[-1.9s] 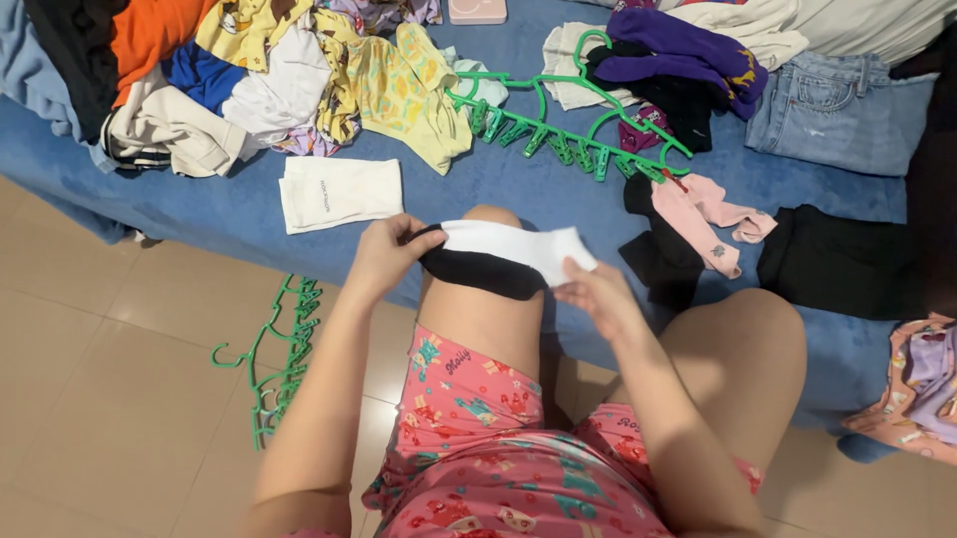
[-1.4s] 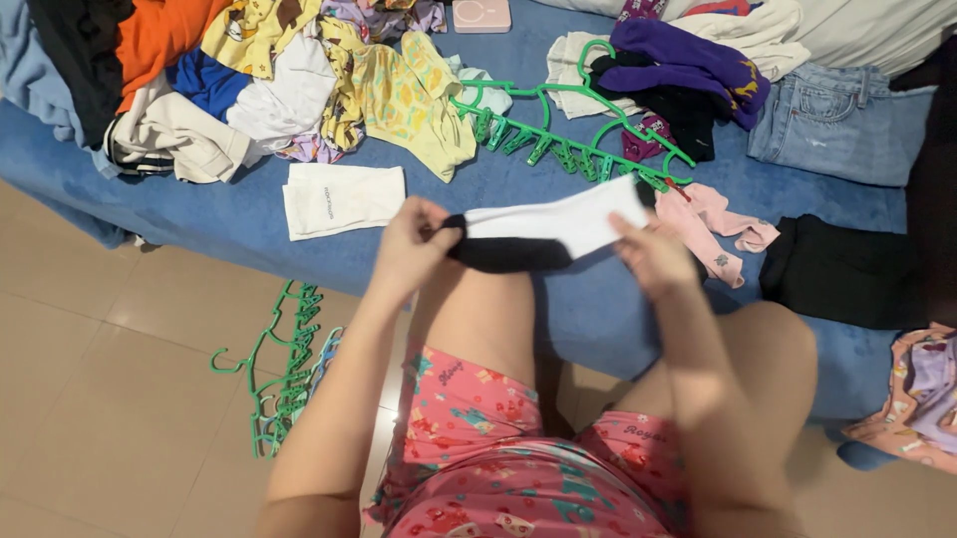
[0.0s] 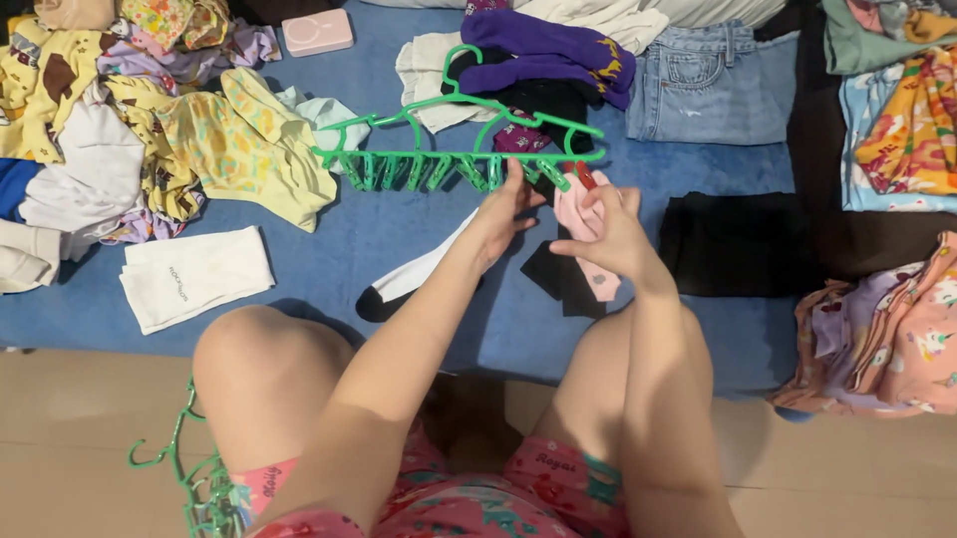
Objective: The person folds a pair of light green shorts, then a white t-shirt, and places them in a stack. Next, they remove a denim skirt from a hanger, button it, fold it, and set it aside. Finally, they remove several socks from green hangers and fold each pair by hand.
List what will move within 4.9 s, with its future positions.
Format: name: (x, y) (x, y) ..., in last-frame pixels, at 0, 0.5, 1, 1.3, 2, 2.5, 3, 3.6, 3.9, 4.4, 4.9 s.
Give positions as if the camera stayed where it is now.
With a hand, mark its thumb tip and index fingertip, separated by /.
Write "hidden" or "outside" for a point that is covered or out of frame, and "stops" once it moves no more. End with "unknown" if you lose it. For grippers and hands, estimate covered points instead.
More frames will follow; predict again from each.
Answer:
white and black socks: (419, 275) (419, 275) (419, 275) (419, 275) (419, 275) (419, 275) (419, 275) (419, 275) (419, 275) (473, 258) (497, 274)
green clip hanger with red peg: (461, 146) (442, 139) (445, 137) (467, 140) (416, 47) (266, 199) outside (131, 484) (173, 461) stops
pink socks: (586, 224) (600, 218) (607, 224) (614, 231) (594, 220) (576, 232) (576, 232) (576, 232) (576, 232) (632, 177) (654, 204)
black socks: (559, 273) (574, 260) (573, 260) (575, 269) (571, 266) (571, 266) (571, 266) (571, 266) (571, 266) (614, 227) (631, 252)
left hand: (517, 159)/(541, 179) (495, 153)/(503, 163) (530, 146)/(536, 158) (573, 165)/(574, 166) (572, 116)/(548, 104) (389, 333)/(346, 332) outside (185, 414)/(150, 410) (269, 301)/(272, 283) (469, 264)/(456, 234) (511, 281)/(525, 245)
right hand: (565, 237)/(582, 202) (583, 232)/(574, 211) (595, 223)/(589, 223) (592, 225)/(591, 232) (589, 246)/(593, 191) (492, 204)/(453, 185) outside/(11, 513) (271, 390)/(258, 377) (531, 232)/(539, 190) (638, 200)/(657, 157) (518, 249)/(519, 213)

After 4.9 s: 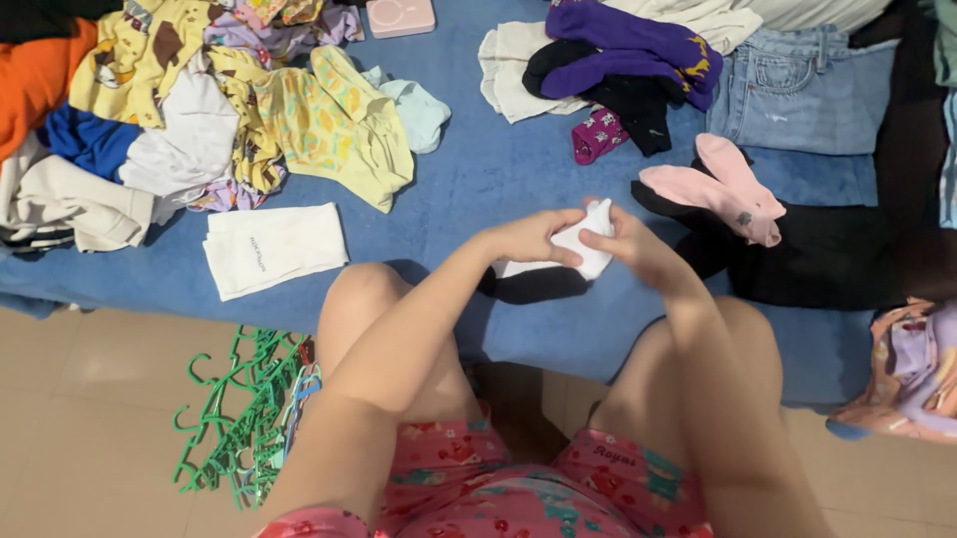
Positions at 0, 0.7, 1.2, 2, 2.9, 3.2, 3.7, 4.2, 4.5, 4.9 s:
white and black socks: (561, 257) (557, 234) (560, 241) (584, 241) (591, 231) (588, 231) (585, 226) (571, 222) (565, 225) (560, 236)
left hand: (577, 263)/(592, 231) (511, 234)/(497, 229) (498, 267)/(483, 255) (574, 242)/(575, 233) (580, 239)/(576, 223) (571, 235)/(572, 228) (579, 215)/(586, 192) (566, 208)/(574, 202) (560, 213)/(567, 206) (565, 226)/(569, 218)
right hand: (587, 233)/(589, 199) (522, 297)/(540, 240) (519, 302)/(534, 242) (560, 261)/(556, 275) (568, 271)/(597, 239) (573, 266)/(587, 230) (565, 256)/(583, 234) (563, 245)/(577, 230) (560, 247)/(571, 235) (560, 256)/(574, 239)

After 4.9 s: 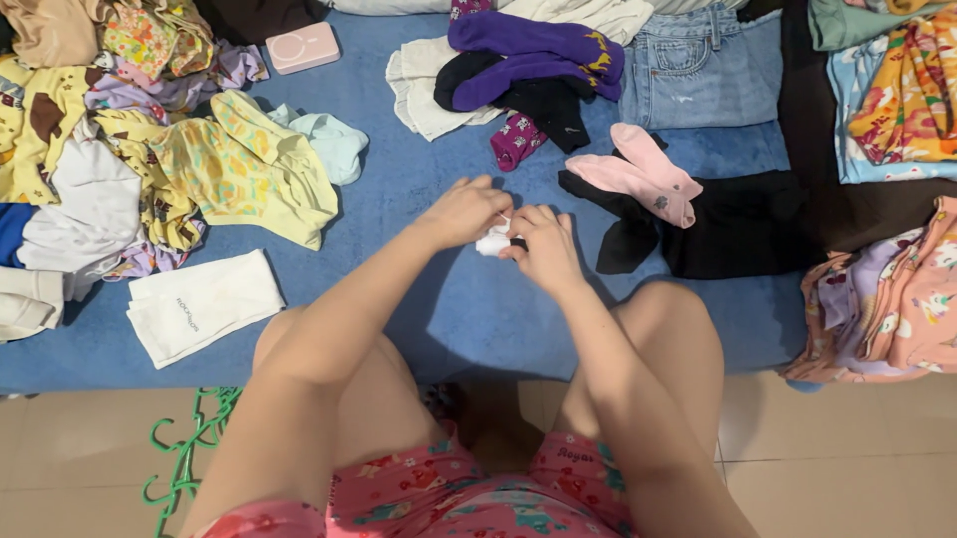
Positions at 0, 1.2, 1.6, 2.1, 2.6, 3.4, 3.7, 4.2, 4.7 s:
white and black socks: (496, 236) (517, 239) (491, 226) (544, 211) (502, 214) (504, 233) (492, 232) (498, 227) (486, 224)
left hand: (501, 225)/(504, 217) (501, 262)/(491, 240) (471, 220)/(464, 225) (522, 264)/(514, 249) (493, 213)/(500, 212) (504, 235)/(516, 229) (505, 236)/(502, 219) (494, 223)/(504, 209) (481, 210)/(493, 209)
right hand: (500, 256)/(510, 237) (533, 231)/(547, 229) (491, 266)/(501, 235) (551, 224)/(555, 219) (559, 201)/(530, 193) (553, 199)/(525, 207) (521, 227)/(523, 215) (541, 211)/(527, 211) (500, 239)/(516, 195)

